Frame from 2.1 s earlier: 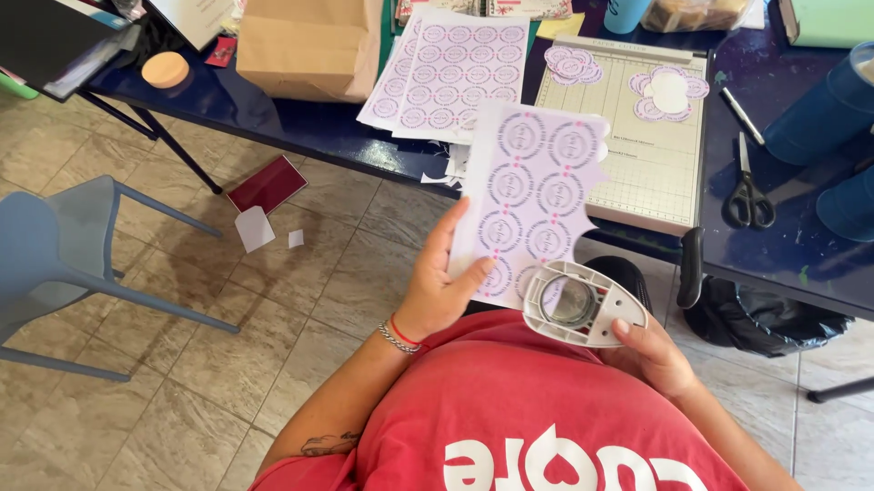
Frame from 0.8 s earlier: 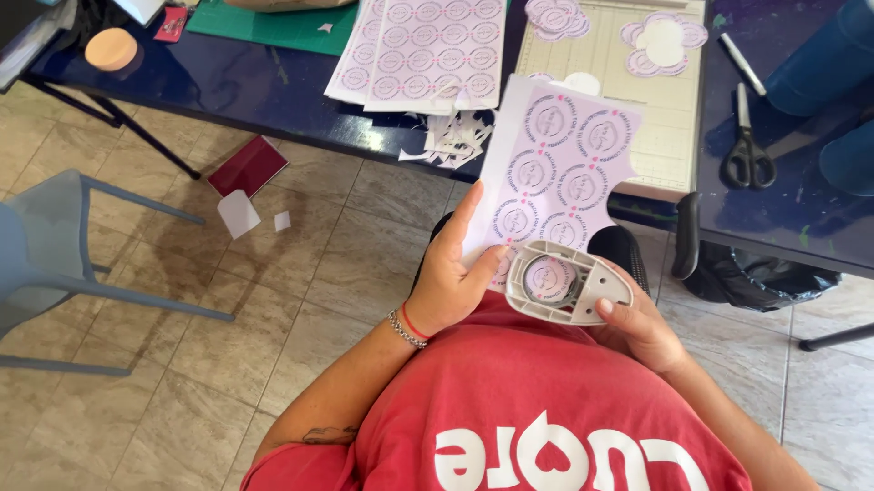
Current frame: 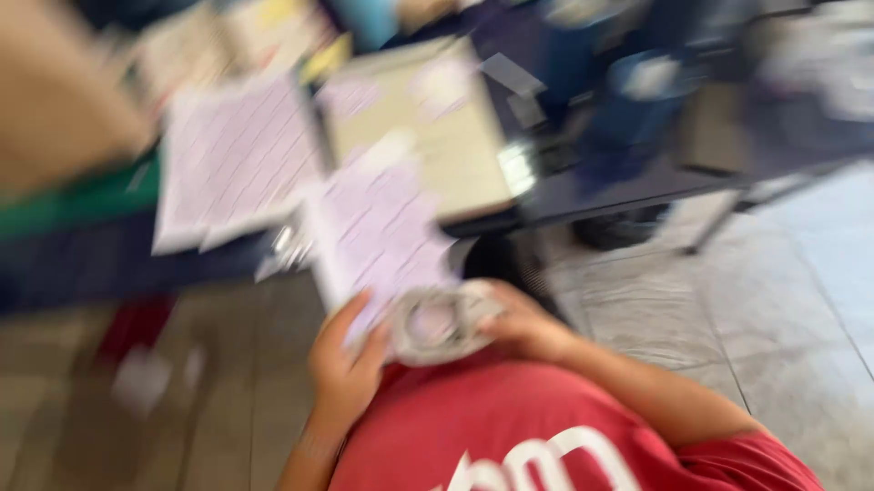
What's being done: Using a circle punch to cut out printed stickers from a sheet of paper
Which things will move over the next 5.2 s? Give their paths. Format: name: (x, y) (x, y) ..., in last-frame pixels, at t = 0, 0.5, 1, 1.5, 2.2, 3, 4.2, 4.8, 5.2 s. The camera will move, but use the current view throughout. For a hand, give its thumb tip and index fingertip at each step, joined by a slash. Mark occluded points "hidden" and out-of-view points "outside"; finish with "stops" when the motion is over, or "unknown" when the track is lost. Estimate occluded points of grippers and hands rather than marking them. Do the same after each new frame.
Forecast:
right hand: (480, 330)/(460, 294) (472, 323)/(445, 284) (465, 322)/(439, 284) (471, 322)/(450, 281) (466, 318)/(445, 280) (469, 317)/(449, 282) stops

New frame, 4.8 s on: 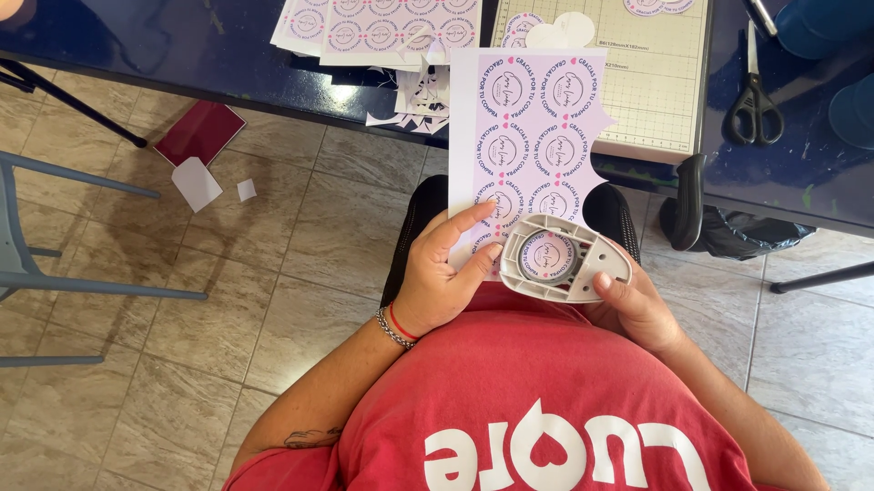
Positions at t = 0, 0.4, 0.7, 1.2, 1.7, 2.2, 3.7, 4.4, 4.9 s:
partly punched sticker sheet: (524, 160) (523, 160) (524, 160) (524, 160) (524, 154) (537, 147) (500, 7) hidden hidden
pink and white circle punch: (563, 259) (561, 260) (562, 260) (563, 259) (567, 254) (578, 250) outside outside outside
left hand: (496, 248)/(493, 204) (496, 248)/(492, 205) (496, 248)/(492, 205) (496, 248)/(493, 205) (496, 244)/(492, 200) (480, 280)/(436, 173) outside (624, 25)/outside (648, 28)/outside
right hand: (588, 275)/(569, 228) (587, 276)/(570, 232) (588, 276)/(572, 234) (588, 274)/(569, 233) (586, 267)/(570, 222) (602, 262)/(591, 211) outside outside (640, 8)/outside

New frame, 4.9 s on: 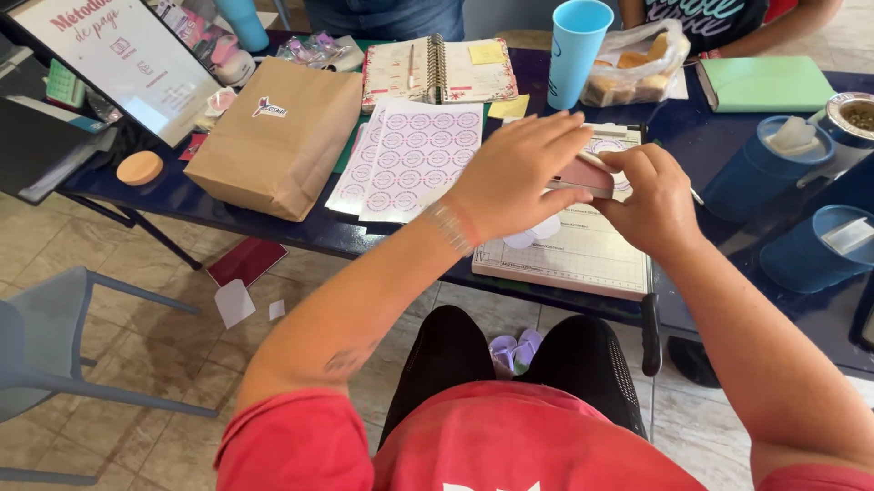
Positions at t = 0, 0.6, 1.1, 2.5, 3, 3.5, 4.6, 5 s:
partly punched sticker sheet: hidden (459, 194) (464, 173) (459, 291) (550, 306) (534, 315) (491, 319) (524, 339)
pink and white circle punch: (584, 175) (558, 171) (564, 162) (654, 294) (607, 333) (592, 355) (549, 398) (544, 398)
left hand: (585, 203)/(589, 138) (495, 253)/(491, 230) (454, 187)/(413, 166) (449, 218)/(464, 200) (505, 292)/(512, 260) (496, 352)/(507, 332) (433, 338)/(444, 318) (469, 350)/(483, 334)
right hand: (590, 186)/(601, 155) (583, 190)/(588, 144) (574, 195)/(603, 132) (675, 304)/(608, 293) (643, 342)/(591, 299) (627, 367)/(578, 322) (561, 429)/(547, 370) (552, 428)/(541, 373)

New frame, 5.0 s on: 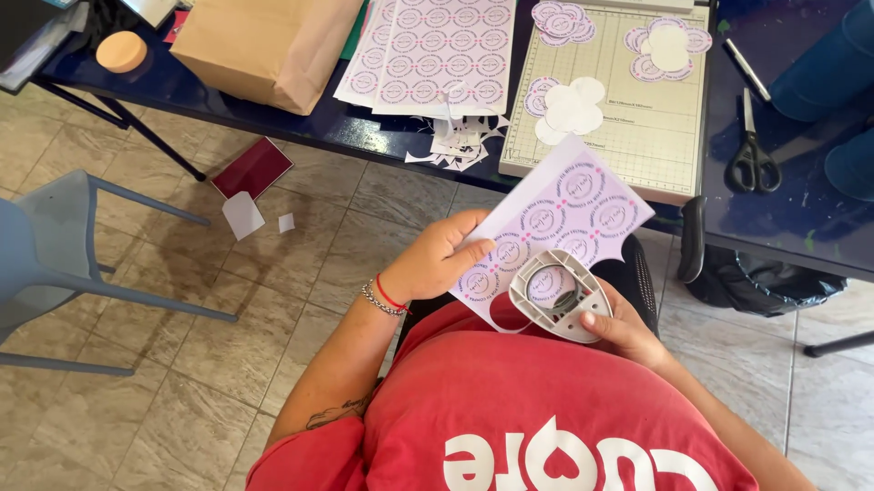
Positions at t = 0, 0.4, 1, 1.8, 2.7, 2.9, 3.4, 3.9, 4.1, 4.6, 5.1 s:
partly punched sticker sheet: (549, 229) (554, 228) (552, 231) (475, 183) (388, 140) (387, 142) (393, 147) (394, 153) (398, 156) (405, 165) (400, 156)
pink and white circle punch: (560, 296) (559, 293) (556, 293) (573, 284) (666, 143) stops
black-handled scissors: (751, 149) (751, 149) (751, 149) (751, 149) (746, 115) (743, 142) (750, 160) (770, 217) (541, 261) (484, 187) (465, 164)
left hand: (488, 240)/(504, 224) (497, 238)/(513, 226) (494, 241)/(509, 228) (427, 200)/(436, 181) (397, 180)/(385, 158) (398, 181)/(387, 165) (398, 187)/(393, 167) (402, 184)/(392, 172) (406, 194)/(398, 178) (410, 198)/(406, 186) (404, 188)/(404, 177)
right hand: (570, 319)/(560, 270) (568, 313)/(559, 269) (566, 314)/(564, 269) (593, 300)/(592, 259) (741, 156)/(747, 129) (748, 183)/(763, 171) (760, 207)/(782, 197) (726, 255)/(708, 223) (535, 279)/(533, 239) (475, 225)/(479, 205) (453, 203)/(455, 187)

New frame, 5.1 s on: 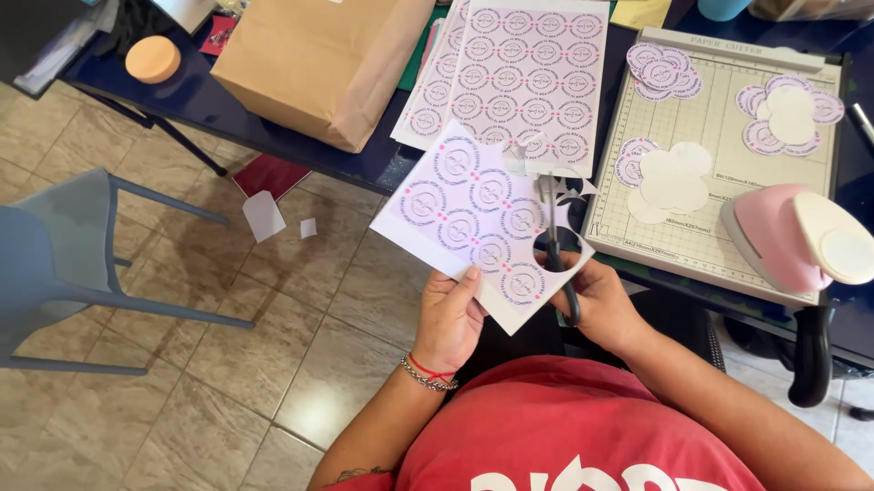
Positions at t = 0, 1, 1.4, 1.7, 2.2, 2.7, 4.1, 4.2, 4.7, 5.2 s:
partly punched sticker sheet: (474, 224) (455, 194) (430, 138) (461, 140) (468, 140) (478, 138) (495, 201) (494, 199) (493, 203) (506, 220)
black-handled scissors: (556, 248) (536, 225) (541, 265) (542, 251) (546, 249) (547, 246) (566, 243) (566, 243) (564, 247) (569, 253)
left hand: (476, 261)/(475, 248) (444, 221)/(442, 211) (428, 180)/(424, 162) (453, 179)/(452, 159) (461, 176)/(459, 160) (468, 172)/(466, 153) (471, 233)/(474, 218) (470, 233)/(474, 219) (471, 231)/(475, 220) (482, 243)/(486, 234)
right hand: (529, 281)/(530, 258) (524, 258)/(525, 257) (533, 293)/(527, 276) (538, 290)/(535, 273) (538, 283)/(537, 266) (538, 280)/(537, 264) (547, 280)/(548, 261) stops

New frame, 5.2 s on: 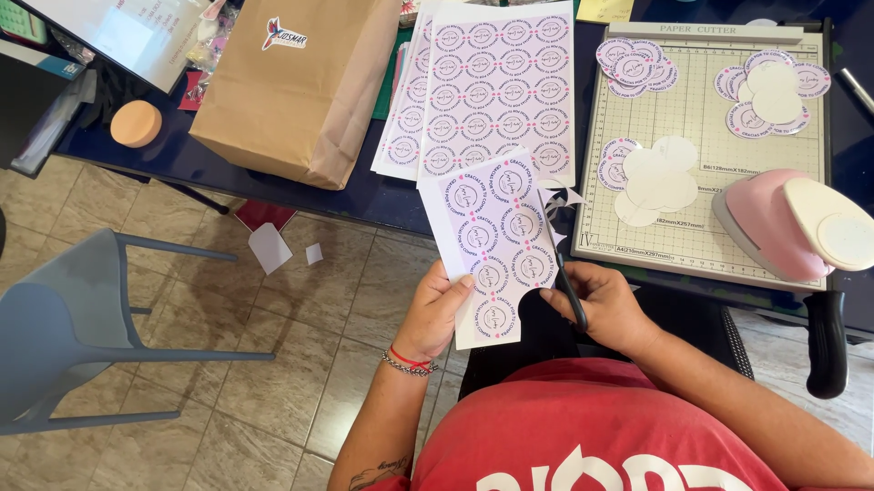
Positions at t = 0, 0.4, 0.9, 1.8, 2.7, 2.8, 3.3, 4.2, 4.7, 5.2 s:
partly punched sticker sheet: (492, 245) (498, 256) (489, 262) (471, 217) (458, 221) (459, 222) (460, 224) (444, 217) (468, 218) (500, 240)
black-handled scissors: (561, 269) (567, 283) (555, 259) (539, 189) (549, 259) (550, 259) (550, 255) (572, 282) outside hidden
left hand: (471, 273)/(473, 262) (476, 284)/(481, 272) (470, 287)/(474, 273) (454, 244)/(456, 227) (439, 252)/(446, 242) (441, 252)/(449, 241) (446, 253)/(454, 242) (433, 251)/(439, 232) (466, 253)/(454, 227) (496, 265)/(484, 243)
right hand: (547, 297)/(548, 281) (536, 295)/(539, 273) (529, 284)/(535, 263) (525, 225)/(529, 217) (539, 286)/(536, 266) (540, 286)/(537, 266) (541, 284)/(538, 266) (562, 305)/(561, 283) outside (846, 250)/outside

